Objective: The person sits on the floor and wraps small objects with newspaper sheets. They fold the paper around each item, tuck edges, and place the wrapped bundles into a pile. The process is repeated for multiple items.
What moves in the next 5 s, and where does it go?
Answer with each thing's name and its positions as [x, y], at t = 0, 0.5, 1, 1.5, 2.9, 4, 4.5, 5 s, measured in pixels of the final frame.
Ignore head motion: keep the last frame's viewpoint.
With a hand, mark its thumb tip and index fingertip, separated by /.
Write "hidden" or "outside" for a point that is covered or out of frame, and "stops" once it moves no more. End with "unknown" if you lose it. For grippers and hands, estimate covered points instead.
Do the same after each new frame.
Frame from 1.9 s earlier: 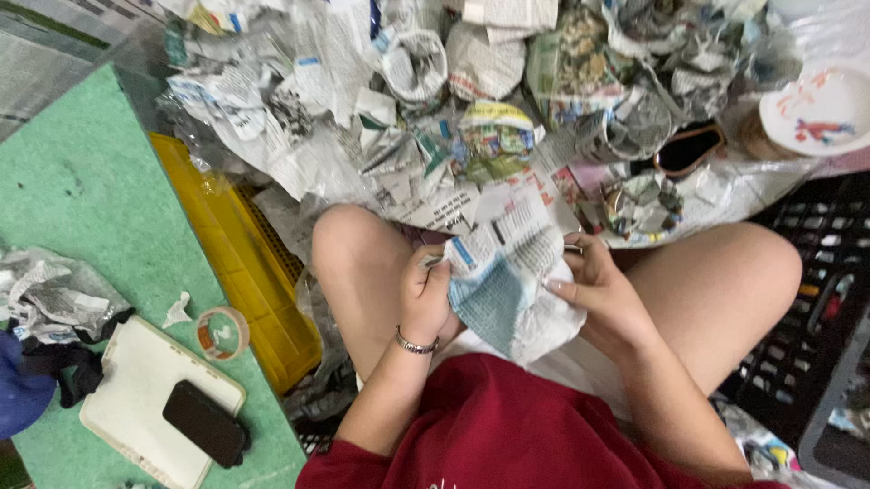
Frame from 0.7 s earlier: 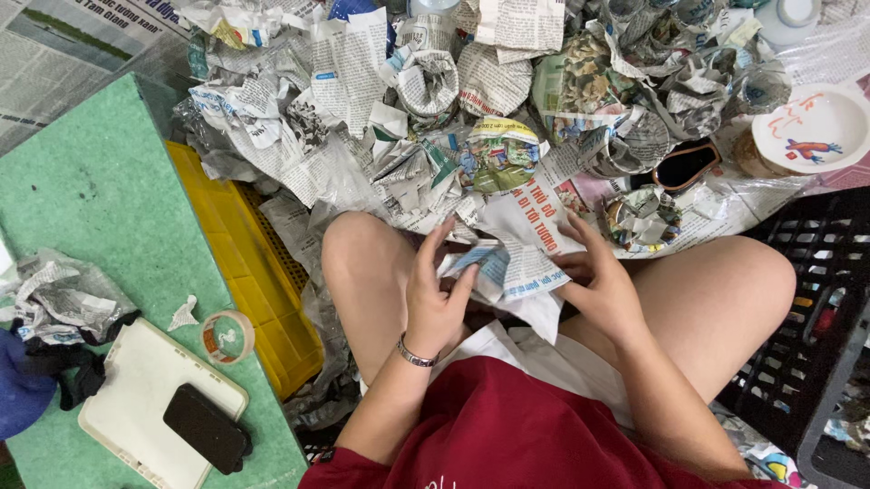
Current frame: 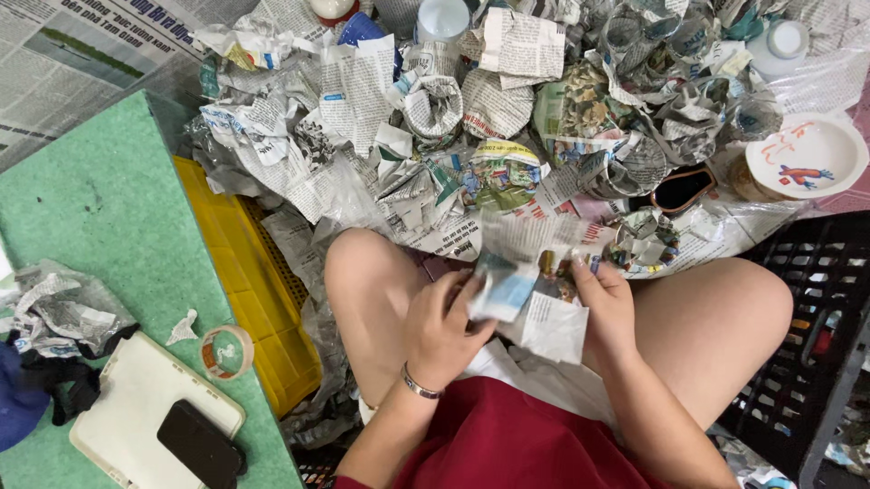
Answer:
newspaper sheet with blue panel: [533, 288] [503, 263] [506, 278] [472, 292] [454, 275] [398, 327] [387, 308] [385, 301]
black ceramic dish with brown rim: [682, 189] [682, 189] [682, 189] [700, 186] [730, 219] [442, 301] [425, 339] [404, 343]
left hand: [490, 317]/[475, 278] [458, 281]/[468, 277] [453, 283]/[447, 259] [483, 316]/[474, 285] [490, 307]/[491, 276] [388, 307]/[382, 292] [359, 286]/[356, 270] [322, 308]/[245, 324]
right hand: [580, 265]/[564, 265] [591, 263]/[575, 260] [597, 286]/[591, 284] [692, 219]/[692, 168] [708, 245]/[767, 209] [488, 254]/[445, 265] [447, 319]/[433, 308] [410, 322]/[420, 321]

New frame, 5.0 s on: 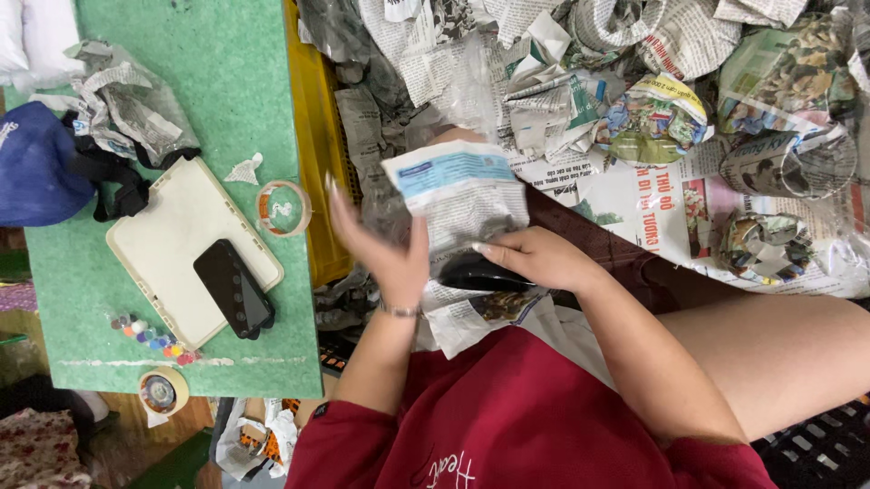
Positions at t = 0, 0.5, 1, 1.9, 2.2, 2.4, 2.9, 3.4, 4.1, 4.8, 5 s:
newspaper sheet with blue panel: [462, 224] [463, 214] [473, 232] [480, 261] [478, 265] [473, 266] [473, 262] [471, 241] [470, 245] [466, 247] [493, 260]
black ceramic dish with brown rim: [485, 270] [490, 256] [486, 261] [515, 262] hidden hidden hidden hidden hidden hidden hidden
left hand: [416, 205]/[336, 192] [491, 303]/[476, 227] [490, 289]/[460, 226] [463, 295]/[476, 262] [470, 284]/[484, 261] [469, 282]/[483, 263] [471, 279]/[482, 264] [465, 276]/[475, 259] [474, 269]/[474, 223] [479, 295]/[463, 221] [495, 272]/[486, 232]
right hand: [485, 254]/[488, 258] [515, 184]/[526, 159] [517, 259]/[528, 249] [582, 259]/[589, 212] [523, 276]/[531, 208] [509, 248]/[500, 223] [496, 270]/[499, 248] [505, 279]/[489, 260] [491, 262]/[500, 246] [517, 270]/[512, 260] [521, 279]/[518, 276]

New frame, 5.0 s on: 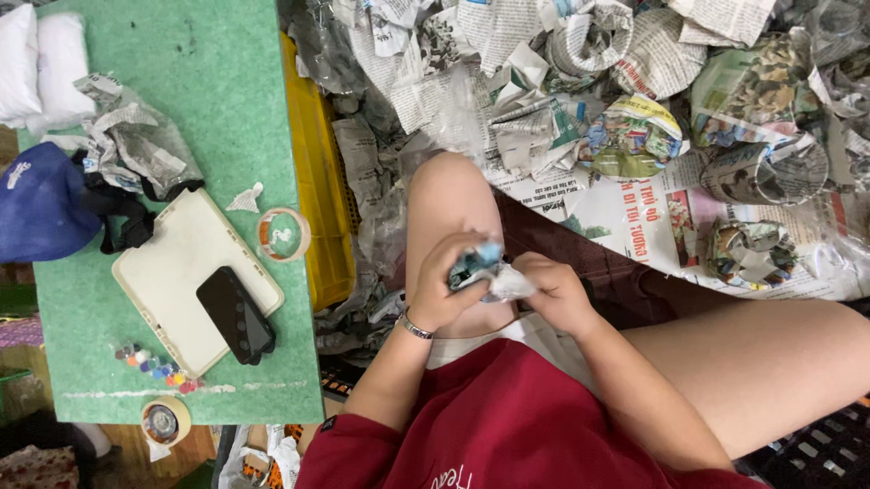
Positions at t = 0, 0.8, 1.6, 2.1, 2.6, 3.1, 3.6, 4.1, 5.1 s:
newspaper sheet with blue panel: [487, 272] [533, 286] [563, 274] [584, 272] [644, 228] [648, 203] [669, 198] [678, 194] [678, 194]
left hand: [488, 283]/[479, 245] [538, 286]/[536, 266] [563, 233]/[544, 254] [577, 233]/[603, 245] [591, 210]/[603, 200] [632, 247]/[633, 190] [629, 233]/[632, 188] [614, 241]/[623, 225] [583, 210]/[584, 206]
right hand: [515, 289]/[512, 287] [552, 303]/[549, 293] [554, 301]/[559, 282] [582, 307]/[580, 279] [650, 237]/[641, 222] [668, 218]/[639, 224] [645, 244]/[674, 227] outside outside

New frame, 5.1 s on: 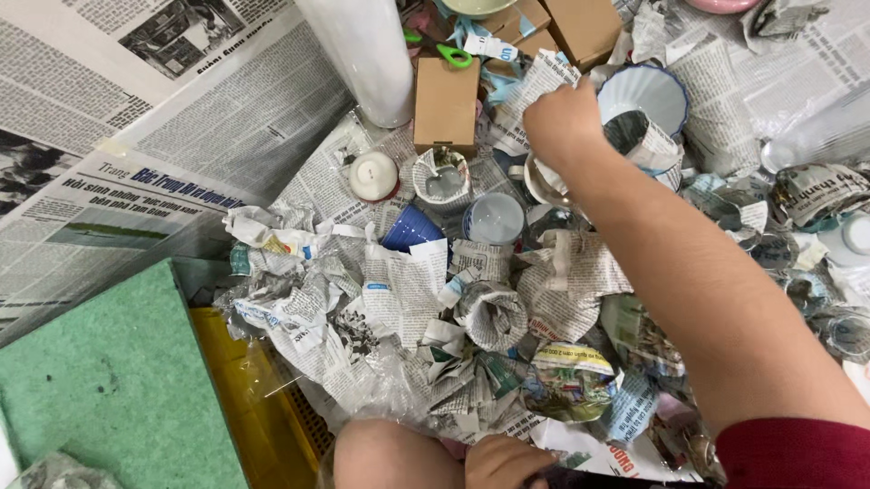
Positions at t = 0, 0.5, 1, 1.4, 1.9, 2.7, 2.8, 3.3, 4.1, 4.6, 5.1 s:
small torn newspaper piece: [533, 98] [517, 131] [562, 109] [556, 483] [497, 448] [498, 275] [498, 254] [499, 150] stops
long newspaper scrap: hidden hidden hidden hidden hidden hidden hidden hidden [537, 51] [509, 57] [605, 181]
left hand: [549, 476]/[547, 456] [550, 481]/[550, 461] [527, 466]/[520, 419] [538, 478]/[536, 437] [493, 430]/[528, 428] [541, 93]/[545, 83] [542, 116]/[537, 102] [541, 121]/[534, 107] [551, 41]/[531, 53] [539, 38]/[530, 27] [657, 208]/[646, 192]
right hand: [543, 127]/[546, 128] [539, 106]/[523, 97] [590, 111]/[598, 101] [612, 486]/[596, 459] [849, 248]/outside outside outside outside outside outside outside

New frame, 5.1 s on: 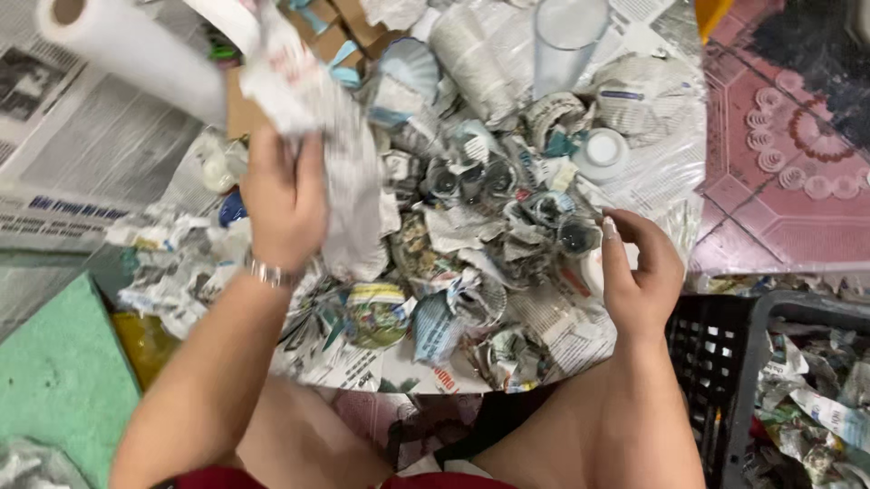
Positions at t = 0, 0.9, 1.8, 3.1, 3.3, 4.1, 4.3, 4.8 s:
long newspaper scrap: [319, 136] [401, 295] [385, 147] [385, 147] [385, 147] [354, 140] [344, 138] hidden
newspaper piece with black headline: [386, 217] [386, 217] [386, 217] [386, 217] [386, 217] [386, 217] [351, 198] [405, 294]
left hand: [308, 149]/[298, 138] outside/[401, 457] [376, 414]/[380, 410] [395, 421]/[399, 405] [378, 420]/[385, 402] [374, 420]/[379, 402] [379, 422]/[383, 403] [354, 428]/[365, 406]
right hand: [609, 230]/[611, 214] [441, 298]/[447, 291] [483, 128]/[501, 108] [454, 96]/[461, 78] [407, 96]/[420, 77] unknown

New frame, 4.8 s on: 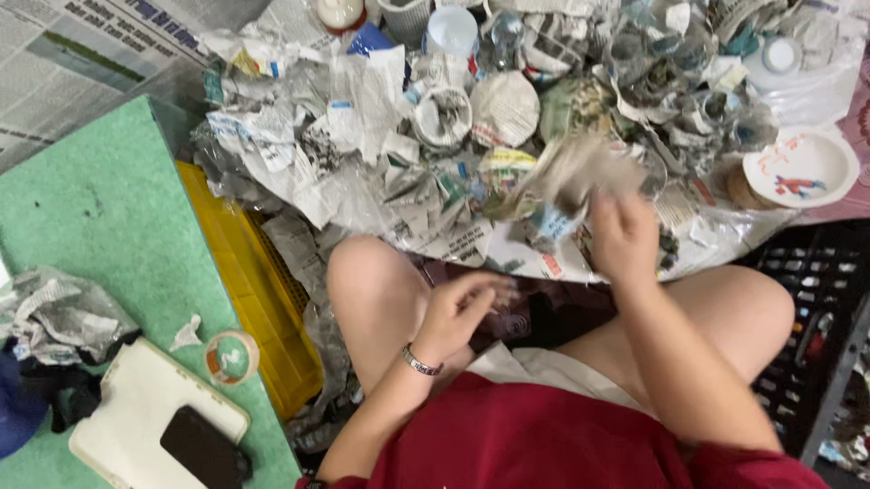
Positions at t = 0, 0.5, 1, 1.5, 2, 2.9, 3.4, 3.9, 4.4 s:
newspaper piece with black headline: [571, 174] [542, 305] [571, 296] [551, 320] [547, 319] [494, 329] [396, 315] [383, 301] [378, 302]
left hand: [495, 298]/[503, 281] [523, 317]/[477, 251] [506, 327]/[514, 294] [524, 338]/[510, 288] [521, 309]/[512, 306] [416, 312]/[420, 298] [359, 323]/[336, 317] [430, 331]/[392, 294] [424, 331]/[390, 292]
right hand: [595, 191]/[584, 193] [584, 295]/[571, 289] [632, 274]/[621, 259] [601, 282]/[592, 280] [602, 277]/[606, 245] [557, 297]/[553, 289] [459, 304]/[466, 325] [449, 365]/[452, 351] [447, 376]/[455, 372]

